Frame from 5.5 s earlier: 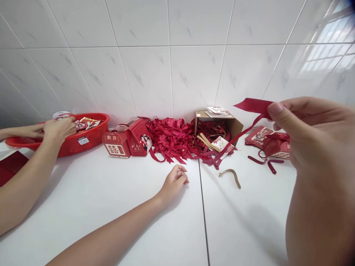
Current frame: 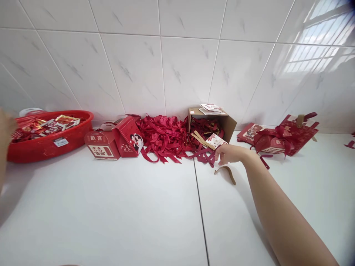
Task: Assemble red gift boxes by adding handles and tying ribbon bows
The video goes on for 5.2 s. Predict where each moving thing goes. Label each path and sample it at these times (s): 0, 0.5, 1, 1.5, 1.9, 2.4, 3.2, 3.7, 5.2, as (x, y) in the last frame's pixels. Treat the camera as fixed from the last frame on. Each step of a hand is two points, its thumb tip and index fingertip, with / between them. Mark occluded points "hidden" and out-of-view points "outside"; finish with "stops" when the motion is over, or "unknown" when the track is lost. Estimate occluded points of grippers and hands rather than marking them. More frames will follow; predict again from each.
tan handle strap: (228, 171) (226, 175) (171, 176) (179, 164) (190, 162) (189, 192) (236, 231) (245, 218) (209, 162)
right hand: (218, 164)/(217, 161) (217, 173)/(210, 170) (182, 154)/(184, 144) (183, 166)/(185, 166) (192, 163)/(191, 147) (198, 170)/(199, 166) (208, 170)/(209, 171) (209, 156)/(211, 165) (207, 141)/(209, 138)

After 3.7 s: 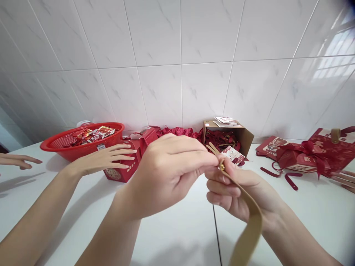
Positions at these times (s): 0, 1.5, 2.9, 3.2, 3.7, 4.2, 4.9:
tan handle strap: (252, 214) (223, 170) (232, 172) (236, 174) (238, 163) (231, 165) (198, 148)
red gift box with cartoon wedding couple: hidden (208, 154) (216, 166) (220, 165) (229, 162) (234, 162) (239, 170)
left hand: (206, 161)/(219, 173) (195, 135)/(173, 108) (216, 157)/(228, 154) (232, 171)/(225, 161) (251, 181)/(224, 146) (232, 162)/(216, 132) (202, 153)/(195, 158)
right hand: (223, 163)/(225, 171) (221, 152)/(223, 149) (231, 158)/(238, 157) (232, 160)/(258, 141) (241, 153)/(264, 151) (239, 149)/(262, 151) (233, 153)/(250, 149)

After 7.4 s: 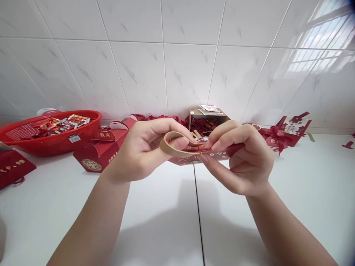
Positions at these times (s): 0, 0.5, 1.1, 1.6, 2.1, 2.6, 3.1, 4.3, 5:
tan handle strap: (169, 145) (167, 150) (167, 150) (165, 154) (164, 157) (177, 147) (184, 157) (184, 152) (182, 162)
red gift box with cartoon wedding couple: (204, 151) (201, 152) (199, 148) (198, 149) (197, 150) (201, 139) (191, 128) (193, 132) (190, 133)
left hand: (193, 143)/(200, 145) (188, 145)/(201, 150) (190, 148)/(200, 151) (190, 152)/(200, 153) (188, 158)/(195, 161) (199, 149)/(206, 145) (197, 149)/(204, 148) (198, 149)/(207, 143) (194, 154)/(204, 152)
right hand: (206, 158)/(218, 158) (206, 161)/(222, 161) (205, 162)/(221, 164) (204, 162)/(219, 164) (203, 164)/(218, 165) (207, 151)/(224, 145) (205, 147)/(205, 142) (206, 148)/(208, 146) (212, 152)/(207, 161)

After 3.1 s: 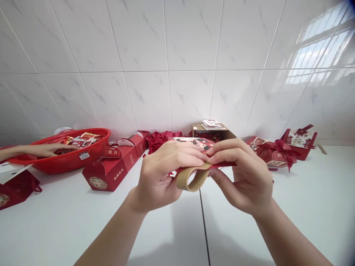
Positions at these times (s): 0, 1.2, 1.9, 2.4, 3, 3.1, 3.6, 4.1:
tan handle strap: (190, 179) (190, 175) (189, 184) (185, 181) (187, 149) (187, 150) (202, 161) (205, 172)
red gift box with cartoon wedding couple: (195, 151) (197, 155) (195, 156) (195, 157) (194, 190) (194, 191) (194, 201) (197, 206)
left hand: (202, 171)/(208, 171) (203, 171)/(211, 167) (200, 175)/(208, 175) (199, 176)/(206, 173) (190, 152)/(192, 153) (190, 152)/(194, 155) (201, 167)/(207, 169) (204, 175)/(211, 177)
right hand: (209, 168)/(209, 166) (211, 169)/(212, 170) (216, 173)/(212, 185) (212, 172)/(213, 181) (202, 163)/(206, 164) (198, 166)/(203, 166) (193, 179)/(197, 185) (199, 181)/(207, 187)

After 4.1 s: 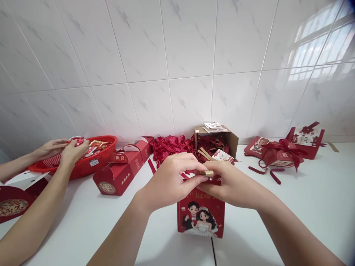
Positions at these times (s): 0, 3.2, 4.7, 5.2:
tan handle strap: (207, 174) (323, 211) stops
red gift box with cartoon wedding couple: (201, 207) (309, 191) stops
red gift box with round gold emblem: (113, 177) (113, 177) (115, 180) (122, 184)
left hand: (205, 176)/(211, 178) (168, 196)/(170, 177) (126, 159)/(120, 153) (128, 158)/(121, 161)
right hand: (201, 183)/(209, 188) (277, 148)/(270, 145) unknown

